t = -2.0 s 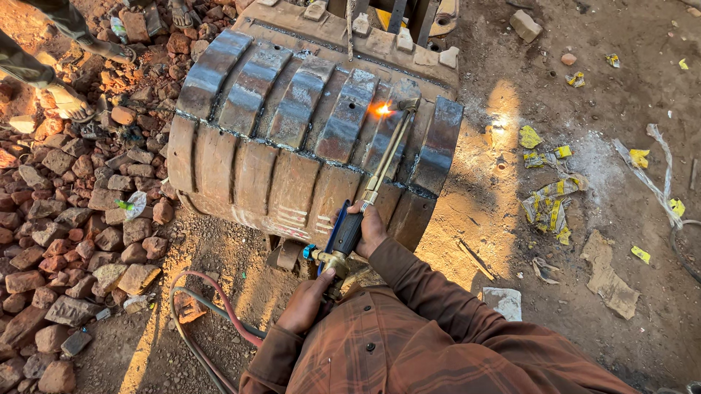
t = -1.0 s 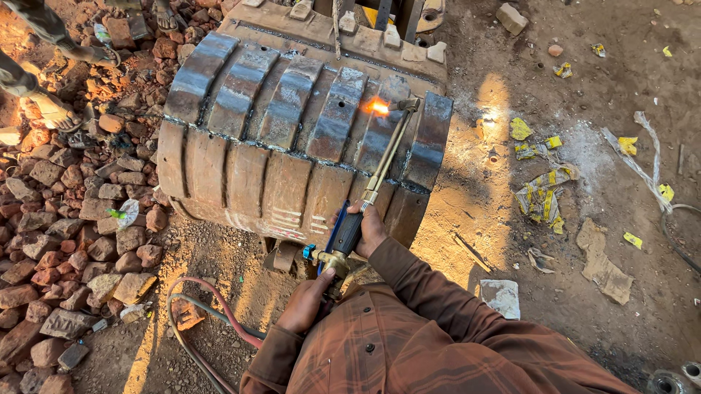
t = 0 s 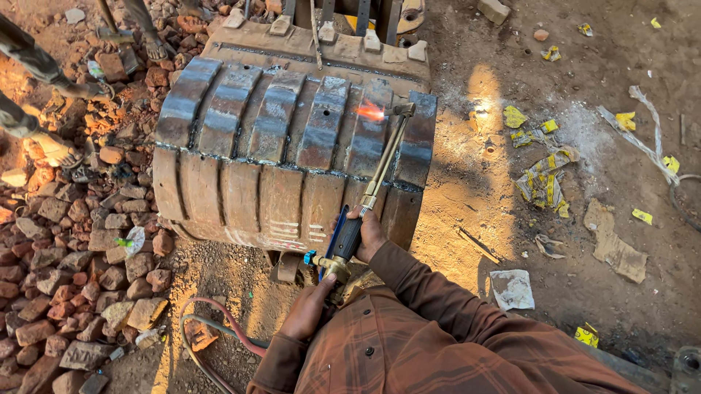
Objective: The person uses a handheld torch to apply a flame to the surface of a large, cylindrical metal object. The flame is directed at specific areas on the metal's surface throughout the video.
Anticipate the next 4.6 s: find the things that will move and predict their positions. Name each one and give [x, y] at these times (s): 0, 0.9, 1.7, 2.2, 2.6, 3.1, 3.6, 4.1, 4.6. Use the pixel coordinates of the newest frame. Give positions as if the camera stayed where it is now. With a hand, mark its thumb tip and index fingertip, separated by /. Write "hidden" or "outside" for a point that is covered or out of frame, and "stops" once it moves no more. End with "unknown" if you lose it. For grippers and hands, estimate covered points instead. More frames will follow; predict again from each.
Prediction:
brass gas cutting torch: [368, 200] [368, 204] [367, 205] [367, 206] [366, 204] [365, 203] [362, 203] [357, 201] [354, 198]
right hand: [351, 214]/[338, 217] [351, 216]/[337, 219] [349, 218]/[336, 220] [349, 219]/[336, 221] [349, 218]/[335, 221] [348, 217]/[335, 219] [344, 216]/[334, 220] [340, 215]/[332, 218] [337, 212]/[334, 213]

